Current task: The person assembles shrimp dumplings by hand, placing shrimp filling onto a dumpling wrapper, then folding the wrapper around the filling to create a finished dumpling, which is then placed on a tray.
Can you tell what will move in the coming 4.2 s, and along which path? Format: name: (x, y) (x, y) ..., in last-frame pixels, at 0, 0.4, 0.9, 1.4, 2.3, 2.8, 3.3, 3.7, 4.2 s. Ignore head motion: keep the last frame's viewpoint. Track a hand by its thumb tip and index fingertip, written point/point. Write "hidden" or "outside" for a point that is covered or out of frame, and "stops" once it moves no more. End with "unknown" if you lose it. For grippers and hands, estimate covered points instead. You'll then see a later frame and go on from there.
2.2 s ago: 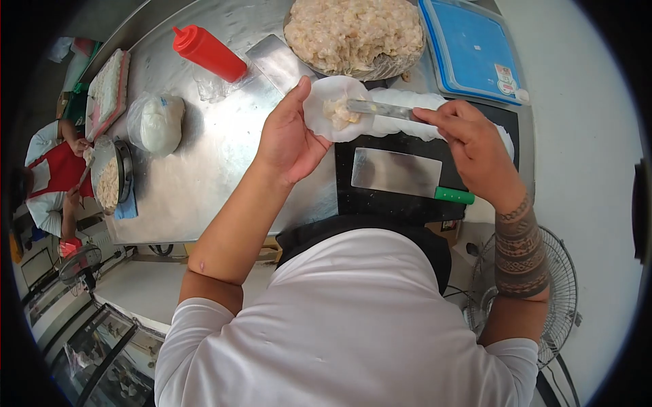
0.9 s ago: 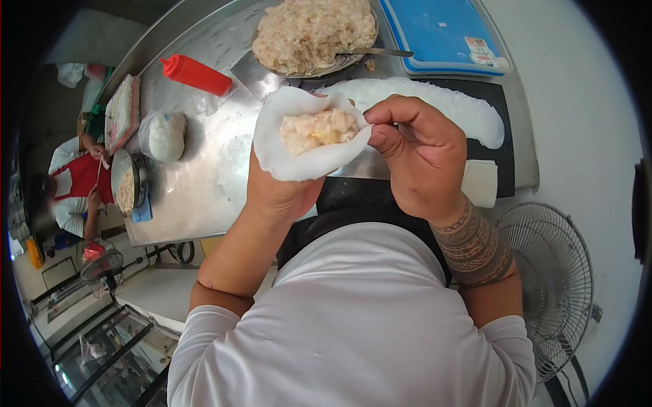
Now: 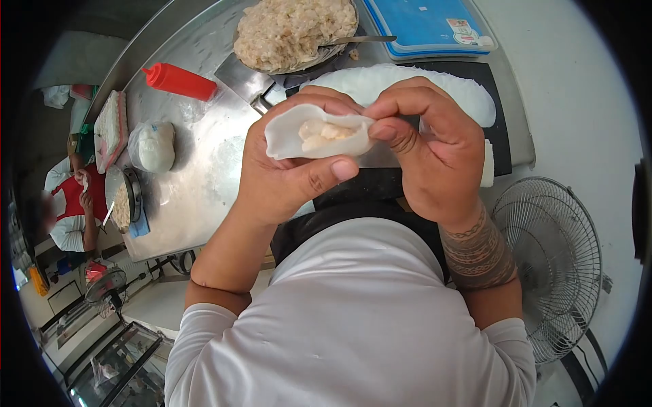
white dumpling wrapper: (319, 132) (331, 134) (344, 131) (361, 127) (381, 126) (403, 131) (411, 118) (446, 52) (478, 40)
left hand: (357, 176)/(343, 104) (359, 179)/(342, 113) (364, 154)/(351, 103) (368, 158)/(346, 95) (374, 137)/(363, 99) (381, 128)/(379, 102) (393, 108)/(412, 94) (445, 60)/(450, 40) (471, 39)/(488, 35)
right hand: (369, 130)/(377, 119) (381, 130)/(389, 120) (389, 128)/(396, 114) (392, 119)/(394, 111) (401, 118)/(401, 110) (420, 120)/(421, 111) (425, 151)/(434, 97) (457, 156)/(470, 125) (472, 160)/(481, 139)

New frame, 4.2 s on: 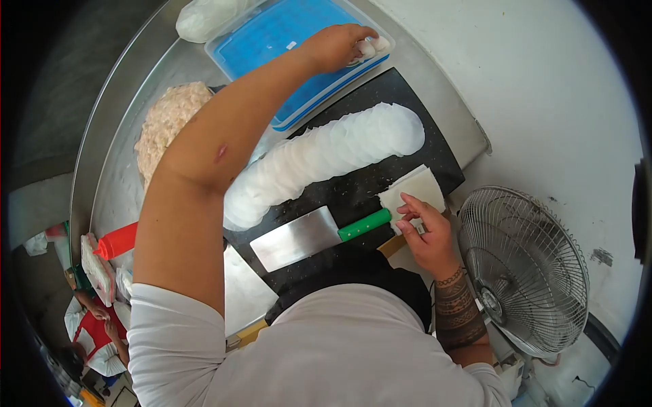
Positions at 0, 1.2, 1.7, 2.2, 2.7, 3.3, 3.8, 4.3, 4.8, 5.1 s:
metal filling spreader: (228, 152) (228, 152) (228, 152) (213, 160) (211, 156) (214, 192) (199, 225) (201, 205) (196, 240) (204, 171)
white dumpling wrapper: hidden (391, 123) (428, 154) (247, 272) (197, 246) (208, 225) (199, 242) (207, 229) (196, 241) (194, 247)
left hand: (357, 53)/(376, 35) (285, 261)/(281, 246) (274, 243)/(280, 225) (241, 270)/(243, 259) (189, 246)/(193, 235) (184, 227)/(194, 211) (174, 242)/(186, 224) (182, 230)/(195, 214) (170, 242)/(184, 223) (168, 251)/(183, 229)
right hand: (399, 224)/(403, 196) (378, 122)/(388, 113) (435, 149)/(438, 131) (213, 162)/(210, 156) (220, 151)/(220, 144) (235, 184)/(223, 185) (240, 215)/(206, 218) (232, 182)/(213, 188) (227, 213)/(207, 215) (225, 161)/(221, 157)

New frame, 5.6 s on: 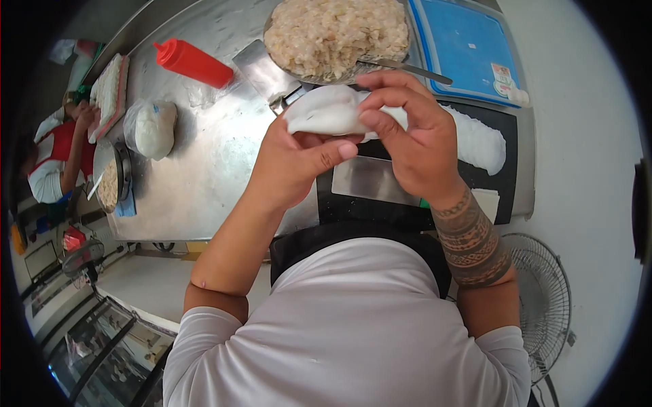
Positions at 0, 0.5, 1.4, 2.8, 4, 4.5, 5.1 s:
white dumpling wrapper: (329, 112) (354, 168) (347, 225) (389, 211) (402, 217) (401, 216) (381, 141)
left hand: (350, 143)/(345, 97) (381, 230)/(360, 125) (391, 275)/(384, 199) (387, 247)/(387, 179) (384, 247)/(374, 196) (382, 222)/(382, 193) (311, 131)/(323, 113)
right hand: (365, 119)/(367, 101) (413, 192)/(425, 169) (398, 230)/(411, 213) (418, 206)/(422, 191) (417, 213)/(420, 203) (410, 205)/(413, 195) outside

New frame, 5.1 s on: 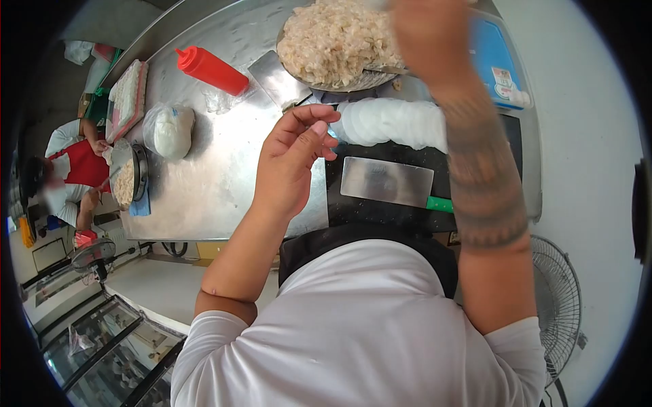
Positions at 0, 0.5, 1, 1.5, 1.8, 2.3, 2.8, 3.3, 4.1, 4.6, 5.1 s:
metal filling spreader: (389, 70) (389, 70) (389, 70) (389, 70) (389, 70) (389, 70) (389, 70) (389, 70) (383, 68) (371, 64) (387, 57)
white dumpling wrapper: (375, 127) (364, 93) (409, 104) (508, 86) (510, 95) stops
white dumpling wrapper: hidden hidden hidden hidden hidden hidden (496, 149) (501, 155) (372, 158) (291, 140) (292, 120)
left hand: (317, 124)/(328, 110) (340, 100)/(363, 98) (424, 121)/(421, 87) (503, 91)/(517, 85) (506, 95)/(525, 87) (510, 89)/(540, 78) (426, 135)/(436, 104) (358, 181)/(362, 158) (358, 174)/(375, 158) (288, 130)/(298, 121) (280, 106)/(292, 104)
right hand: (391, 4)/(391, 3) (377, 89)/(370, 88) (482, 159)/(498, 136) (492, 190)/(506, 179) (492, 189)/(506, 177) (492, 186)/(502, 177) (485, 142)/(492, 149) (502, 150)/(508, 145) (395, 70)/(396, 63) (402, 77)/(387, 67) (415, 61)/(400, 55)

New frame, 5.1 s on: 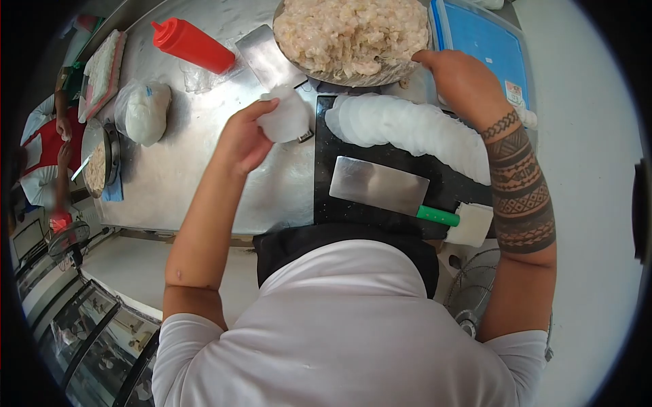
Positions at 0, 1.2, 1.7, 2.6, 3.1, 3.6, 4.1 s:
metal filling spreader: (410, 59) (408, 71) (427, 75) stops
white dumpling wrapper: (284, 114) (315, 109) (354, 123) (409, 256) (430, 266) (447, 256) (444, 248)
left hand: (273, 98)/(286, 95) (271, 77)/(321, 77) (286, 83)/(355, 78) (428, 283)/(409, 175) (440, 300)/(445, 218) (450, 302)/(457, 228) (447, 285)/(454, 210)
right hand: (439, 69)/(421, 58) (456, 93)/(439, 77) (391, 151)/(398, 134) (470, 263)/(479, 240) (472, 259)/(487, 251) (484, 250)/(493, 246) (478, 241)/(485, 235)

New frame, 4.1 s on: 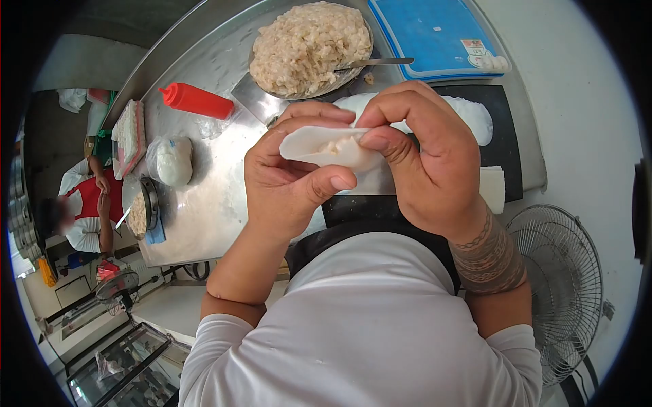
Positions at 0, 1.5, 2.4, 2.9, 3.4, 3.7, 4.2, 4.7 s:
white dumpling wrapper: (330, 148) (363, 147) (416, 100) (465, 54) (477, 64) stops
left hand: (354, 184)/(335, 120) (346, 157)/(336, 123) (423, 110)/(431, 83) (460, 57)/(473, 49) (472, 66)/(491, 50) (470, 57)/(494, 43) (410, 124)/(419, 90) (356, 206)/(357, 181)
right hand: (366, 134)/(372, 126) (377, 138)/(376, 129) (477, 153)/(503, 123) (482, 163)/(503, 148) (482, 163)/(500, 149) (482, 164)/(497, 150) (472, 130)/(477, 132) (464, 125)/(472, 129)

